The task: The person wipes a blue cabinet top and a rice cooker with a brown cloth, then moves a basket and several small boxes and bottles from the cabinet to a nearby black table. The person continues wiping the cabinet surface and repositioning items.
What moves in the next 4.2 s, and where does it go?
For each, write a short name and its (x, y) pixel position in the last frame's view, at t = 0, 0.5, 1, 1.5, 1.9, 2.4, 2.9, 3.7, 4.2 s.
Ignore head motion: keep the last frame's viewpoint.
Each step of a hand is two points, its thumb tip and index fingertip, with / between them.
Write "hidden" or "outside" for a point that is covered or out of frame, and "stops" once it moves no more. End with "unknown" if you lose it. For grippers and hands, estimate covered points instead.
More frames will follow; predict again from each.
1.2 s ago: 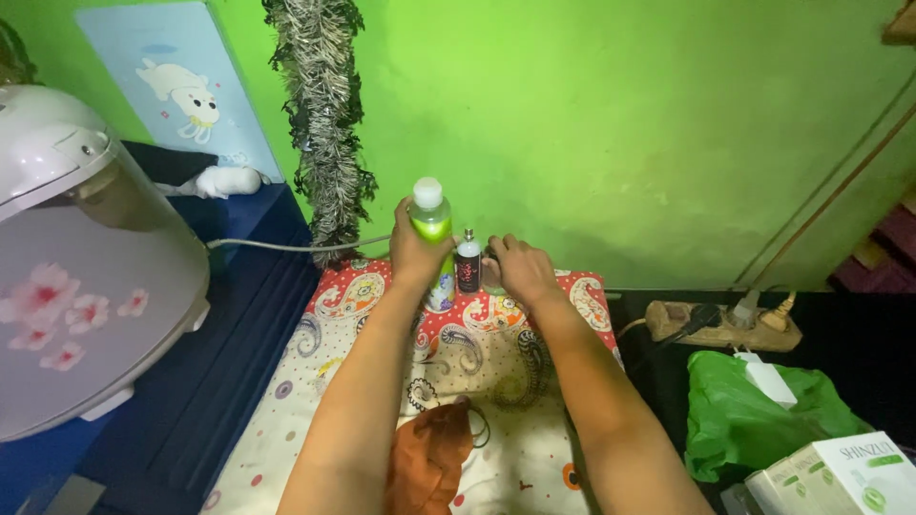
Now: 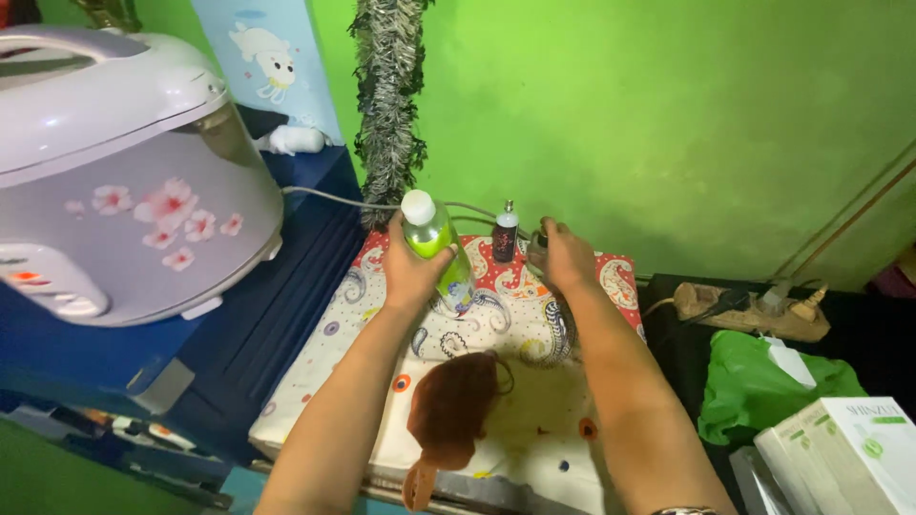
large green bottle with white cap: (437, 252) (424, 293) (411, 409) outside outside outside outside outside outside
clear glass perfume bottle with dark cap: (540, 253) (532, 305) (560, 491) outside hidden outside outside stops
left hand: (457, 248)/(406, 209) (444, 287)/(388, 238) (440, 411)/(347, 336) outside outside outside outside unknown
right hand: (536, 260)/(545, 224) (525, 299)/(535, 261) (533, 410)/(552, 349) outside outside outside outside outside outside

